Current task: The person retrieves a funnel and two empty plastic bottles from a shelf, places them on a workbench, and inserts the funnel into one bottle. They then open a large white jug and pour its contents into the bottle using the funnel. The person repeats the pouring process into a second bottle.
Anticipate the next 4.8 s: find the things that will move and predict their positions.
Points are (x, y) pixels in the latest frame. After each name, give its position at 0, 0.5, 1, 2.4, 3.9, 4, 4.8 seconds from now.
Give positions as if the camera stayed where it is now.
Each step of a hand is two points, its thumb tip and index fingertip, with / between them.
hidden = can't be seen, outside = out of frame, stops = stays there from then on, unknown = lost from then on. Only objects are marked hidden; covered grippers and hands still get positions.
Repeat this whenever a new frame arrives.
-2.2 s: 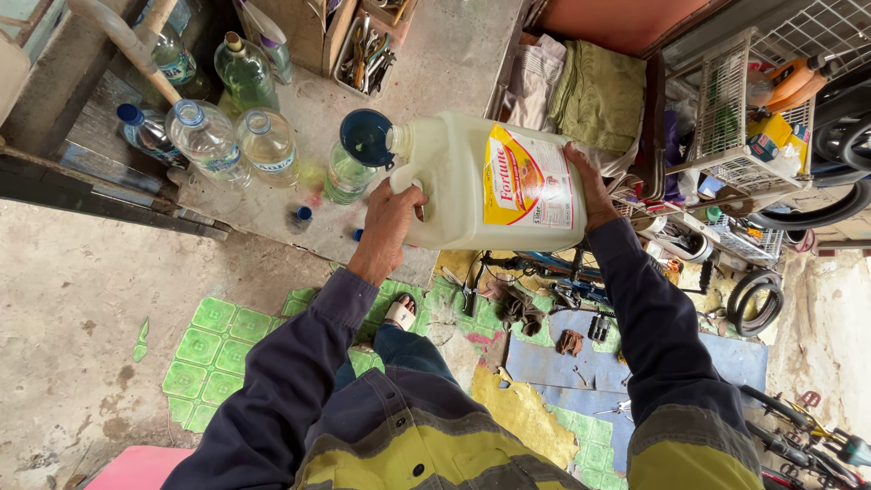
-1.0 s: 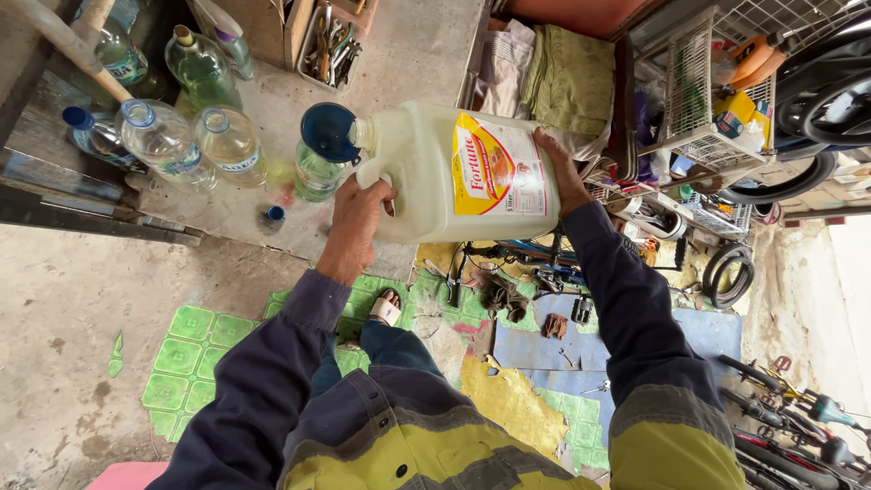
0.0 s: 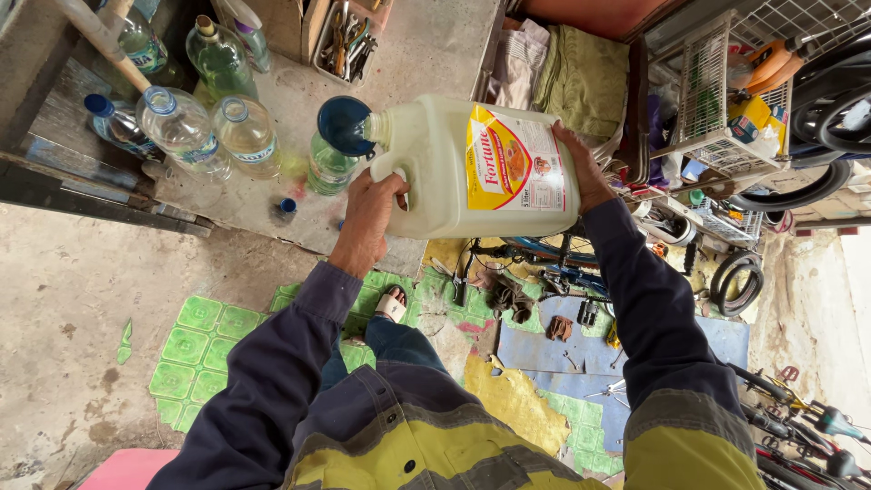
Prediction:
right hand: (560, 125)/(534, 136) (559, 129)/(532, 138) (556, 132)/(533, 140) (561, 128)/(536, 136) (549, 144)/(519, 151) (548, 144)/(519, 151) (560, 133)/(531, 142)

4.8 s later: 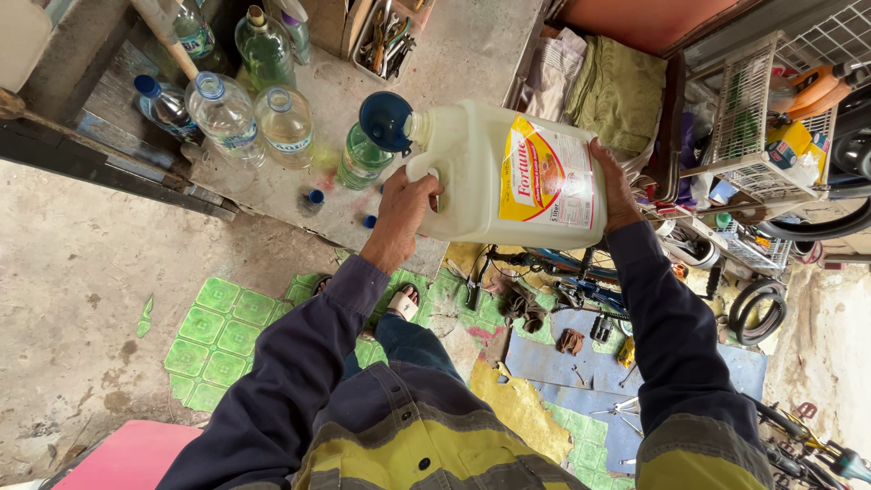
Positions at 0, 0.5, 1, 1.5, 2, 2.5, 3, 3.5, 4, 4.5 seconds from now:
large white Fortune jug: (504, 174) (504, 174) (494, 178) (488, 183) (491, 179) (494, 147) (462, 137) stops
left hand: (436, 186)/(440, 181) (437, 184)/(441, 180) (436, 188)/(437, 184) (435, 188)/(436, 181) (450, 184)/(449, 172) (510, 162)/(489, 149) (485, 154)/(464, 144) (450, 204)/(447, 179) (414, 173)/(401, 92) (404, 174)/(401, 92)
right hand: (598, 143)/(566, 150) (597, 143)/(566, 149) (584, 154)/(553, 157) (571, 162)/(536, 160) (570, 164)/(529, 161) (530, 162)/(487, 171) (501, 130)/(504, 119) (462, 163)/(461, 150) (363, 238)/(367, 203) (374, 216)/(374, 201)

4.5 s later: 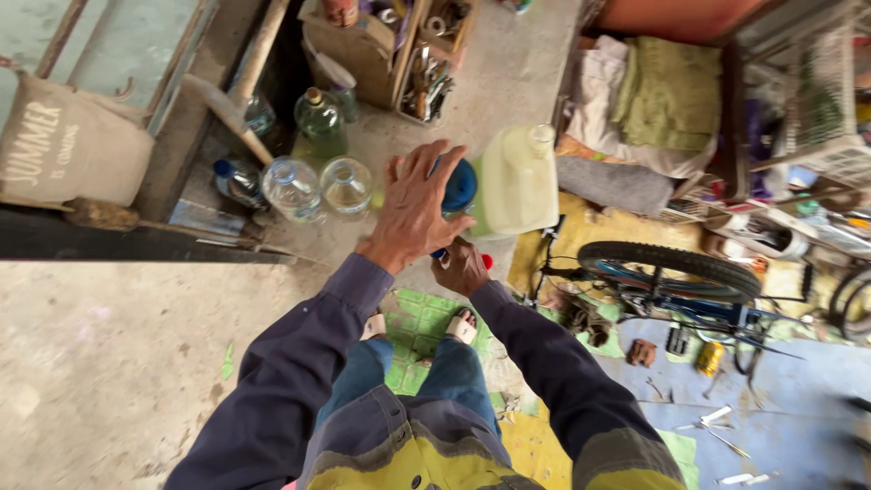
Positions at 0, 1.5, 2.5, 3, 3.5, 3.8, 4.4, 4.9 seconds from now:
blue funnel: (452, 184) (331, 147) (343, 158) stops
greenish plastic bottle: (429, 212) (429, 212) (429, 212) (437, 199) stops
blue bottle cap: (440, 255) (442, 187) (437, 188) (438, 183) stops
left hand: (468, 224)/(460, 149) (358, 171)/(315, 113) (453, 234)/(415, 186) (460, 204)/(436, 162) (458, 209)/(436, 163) (460, 207)/(440, 161) (460, 210)/(447, 177) (450, 208)/(436, 162)
right hand: (435, 258)/(434, 243) (452, 195)/(432, 175) (438, 203)/(434, 178) (438, 201)/(439, 177) (439, 200)/(437, 175) (440, 196)/(443, 173) (434, 189)/(452, 173) (432, 193)/(440, 167)

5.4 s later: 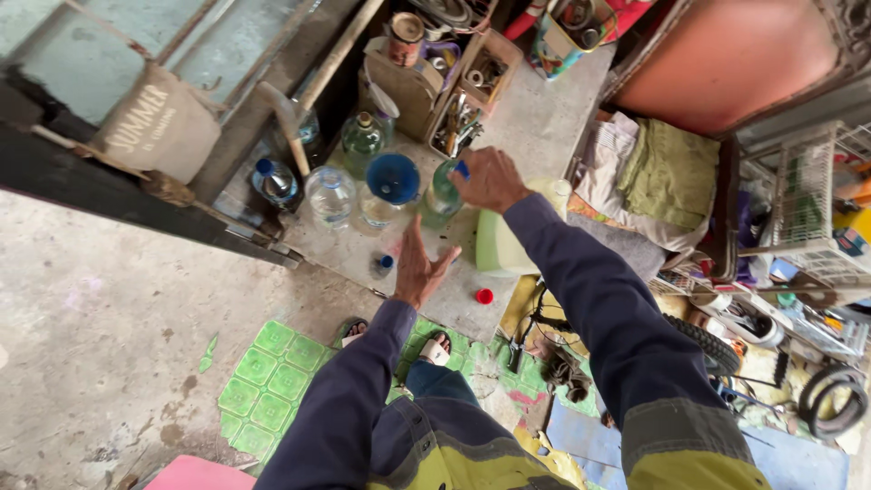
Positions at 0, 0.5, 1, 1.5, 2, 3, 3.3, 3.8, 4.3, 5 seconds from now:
large white Fortune jug: (517, 234) (517, 234) (517, 234) (517, 234) (517, 234) (543, 233) (534, 227) (509, 233) (497, 233) (496, 234)
greenish plastic bottle: (445, 192) (437, 154) (447, 155) (461, 146) stops
blue bottle cap: (461, 169) (457, 124) (477, 128) stops
left hand: (458, 251)/(417, 214) (452, 258)/(421, 224) (516, 281)/(534, 281) outside (568, 246)/(527, 232) (558, 239)/(554, 230) (535, 237)/(538, 224) (477, 227)/(480, 219) (455, 227)/(457, 219) (445, 222)/(449, 218)
right hand: (451, 176)/(466, 170) (442, 128)/(465, 124) (459, 128)/(480, 124) (535, 126)/(542, 126) (562, 230)/(555, 221) (567, 239)/(526, 240) (570, 229)/(534, 220) (569, 223)/(541, 220) (568, 219)/(539, 218) (570, 216)/(541, 217)

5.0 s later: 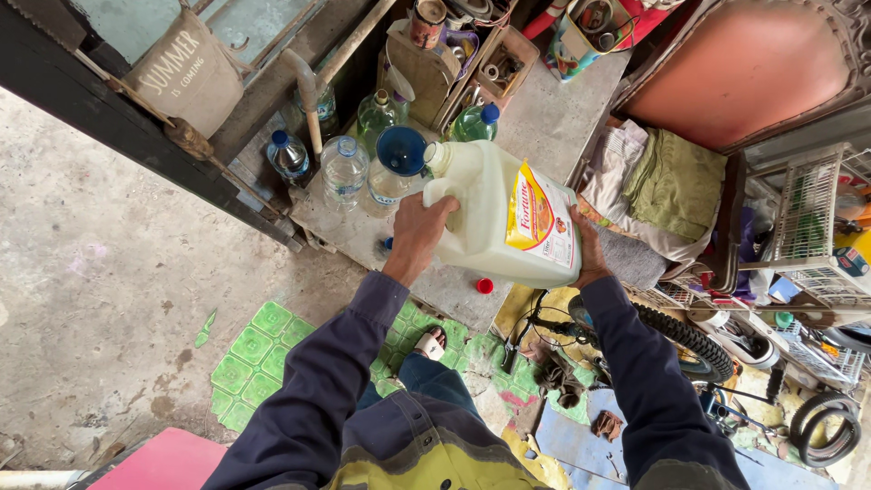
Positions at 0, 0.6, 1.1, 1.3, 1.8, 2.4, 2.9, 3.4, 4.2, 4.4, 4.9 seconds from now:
large white Fortune jug: (502, 215) (503, 214) (506, 212) (507, 210) (511, 206) stops
right hand: (576, 209)/(546, 211) (580, 205)/(551, 205) (586, 199)/(556, 203) (588, 196)/(557, 201) (593, 188)/(564, 192) (597, 183)/(567, 190) stops

